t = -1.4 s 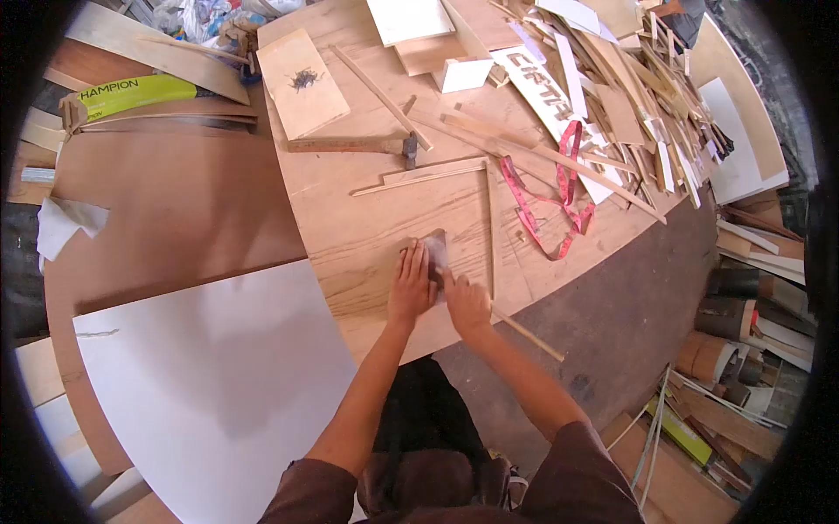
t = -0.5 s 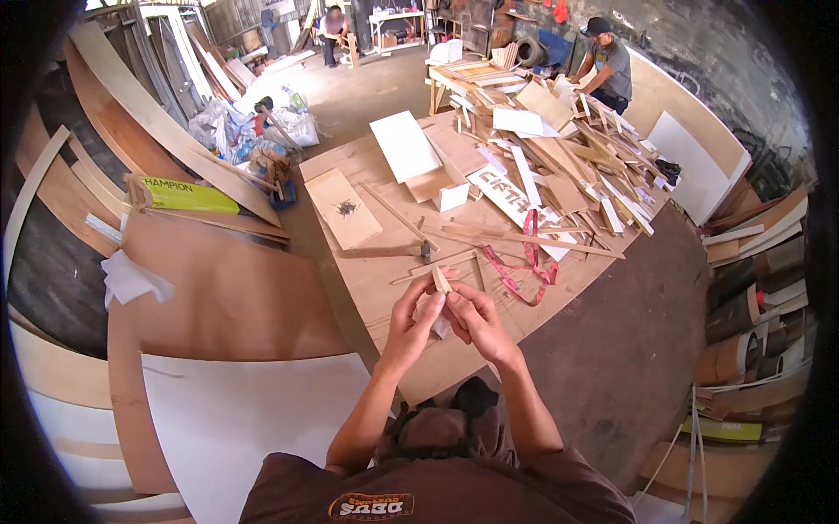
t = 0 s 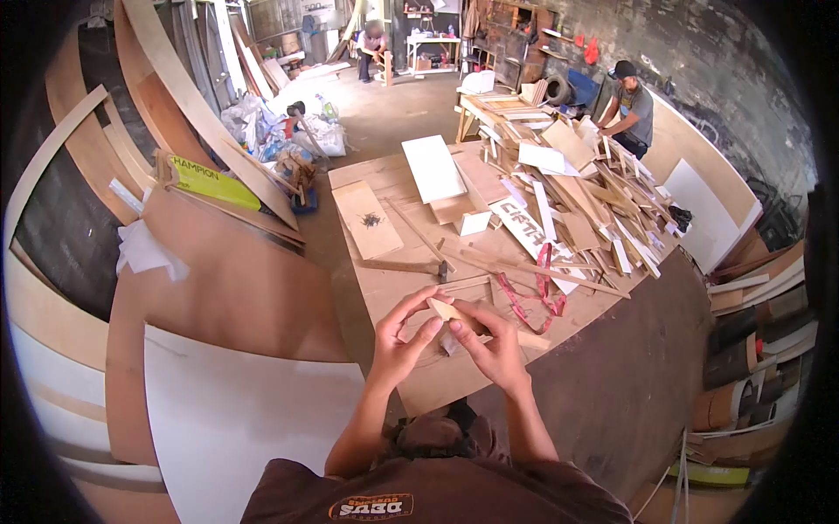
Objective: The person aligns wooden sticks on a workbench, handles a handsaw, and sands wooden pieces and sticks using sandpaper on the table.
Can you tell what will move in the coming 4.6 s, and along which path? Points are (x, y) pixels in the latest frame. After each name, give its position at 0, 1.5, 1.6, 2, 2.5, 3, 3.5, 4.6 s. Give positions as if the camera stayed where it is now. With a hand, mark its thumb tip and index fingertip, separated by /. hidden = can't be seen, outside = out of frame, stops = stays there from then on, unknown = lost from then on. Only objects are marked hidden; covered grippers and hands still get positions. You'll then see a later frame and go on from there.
thin flat wooden stick with pointed tip: (482, 326) (455, 321) (444, 324) (438, 345) (455, 347) (461, 351) (481, 368) (508, 359)
left hand: (440, 319)/(436, 287) (390, 313)/(387, 300) (403, 317)/(401, 300) (415, 352)/(418, 340) (430, 353)/(428, 340) (446, 348)/(444, 326) (423, 347)/(433, 340) (453, 341)/(445, 345)
right hand: (453, 325)/(454, 303) (472, 336)/(481, 316) (462, 338)/(470, 319) (464, 356)/(470, 333) (478, 336)/(464, 311) (441, 361)/(444, 336) (442, 368)/(448, 344) (478, 335)/(483, 327)

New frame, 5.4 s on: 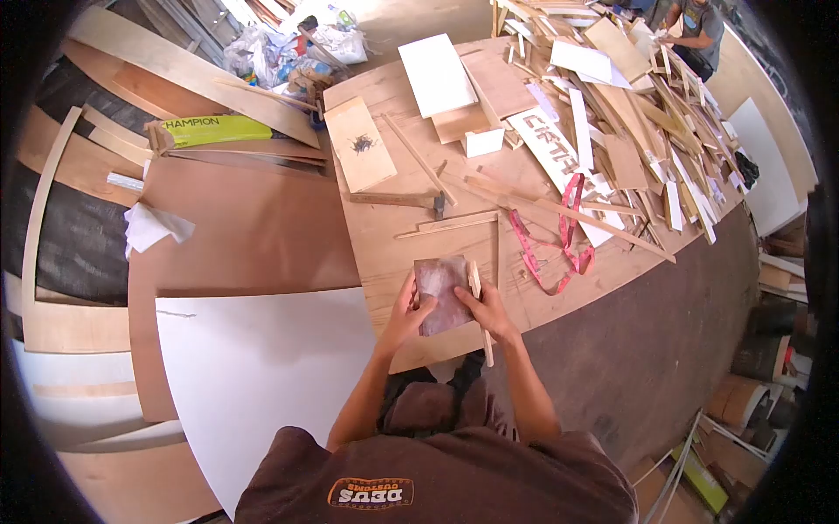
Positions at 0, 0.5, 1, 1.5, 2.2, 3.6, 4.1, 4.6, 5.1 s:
thin flat wooden stick with pointed tip: (481, 312) (440, 261) (468, 300) (470, 307) (477, 309) (485, 291) (466, 340) (461, 328) (480, 338)
reddish-brown sandpaper piece: (443, 295) (411, 256) (417, 248) (414, 247) (417, 250) (420, 252) (417, 259) stops
left hand: (433, 297)/(418, 265) (419, 257)/(406, 231) (427, 276)/(429, 254) (428, 277)/(426, 251) (439, 289)/(426, 250) (441, 295)/(429, 252) (432, 293)/(439, 284) (434, 295)/(449, 280) (433, 283)/(444, 272)
right hand: (456, 289)/(458, 280) (430, 267)/(438, 239) (440, 267)/(456, 247) (440, 276)/(441, 267) (442, 282)/(439, 272) (449, 277)/(444, 263) (455, 300)/(459, 290) (457, 298)/(460, 296) (459, 294)/(463, 286)

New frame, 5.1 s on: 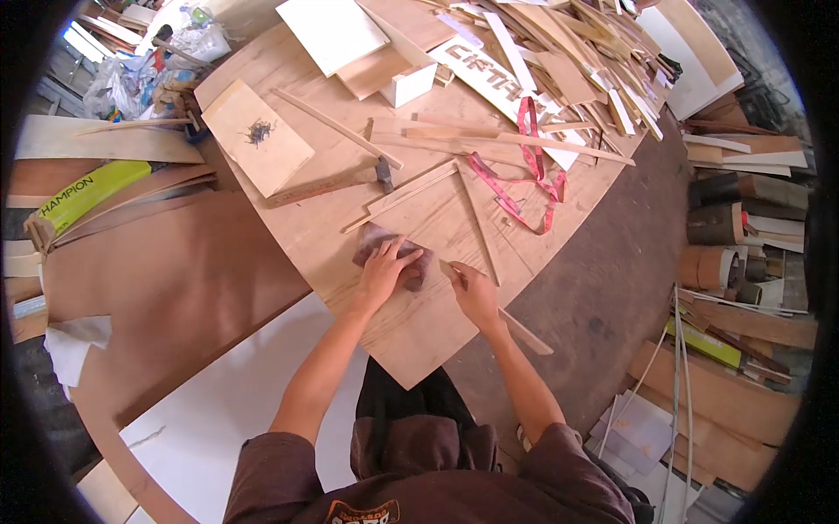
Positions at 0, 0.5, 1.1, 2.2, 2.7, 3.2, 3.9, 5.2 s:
thin flat wooden stick with pointed tip: (499, 312) (490, 293) (489, 300) (499, 292) (495, 293) (487, 313) stops
right hand: (454, 272)/(453, 261) (438, 273)/(434, 260) (433, 278)/(431, 267) (439, 281)/(432, 265) (442, 286)/(433, 269) (435, 291)/(427, 276) stops

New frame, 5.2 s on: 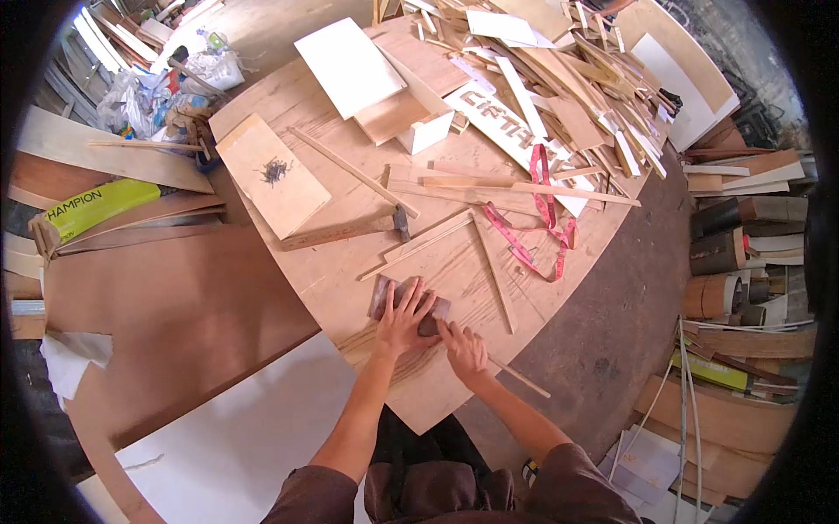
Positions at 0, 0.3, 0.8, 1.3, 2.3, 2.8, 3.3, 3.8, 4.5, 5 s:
thin flat wooden stick with pointed tip: (497, 362) (500, 353) (502, 347) (494, 362) (499, 362) (513, 337) (497, 360) (496, 357) (500, 360) (495, 354)
right hand: (448, 340)/(440, 320) (452, 334)/(441, 317) (450, 341)/(439, 324) (448, 342)/(439, 323) (454, 340)/(446, 321) (474, 313)/(465, 294) (447, 339)/(439, 321) (448, 331)/(443, 315) (453, 338)/(445, 316) (451, 327)/(444, 308)

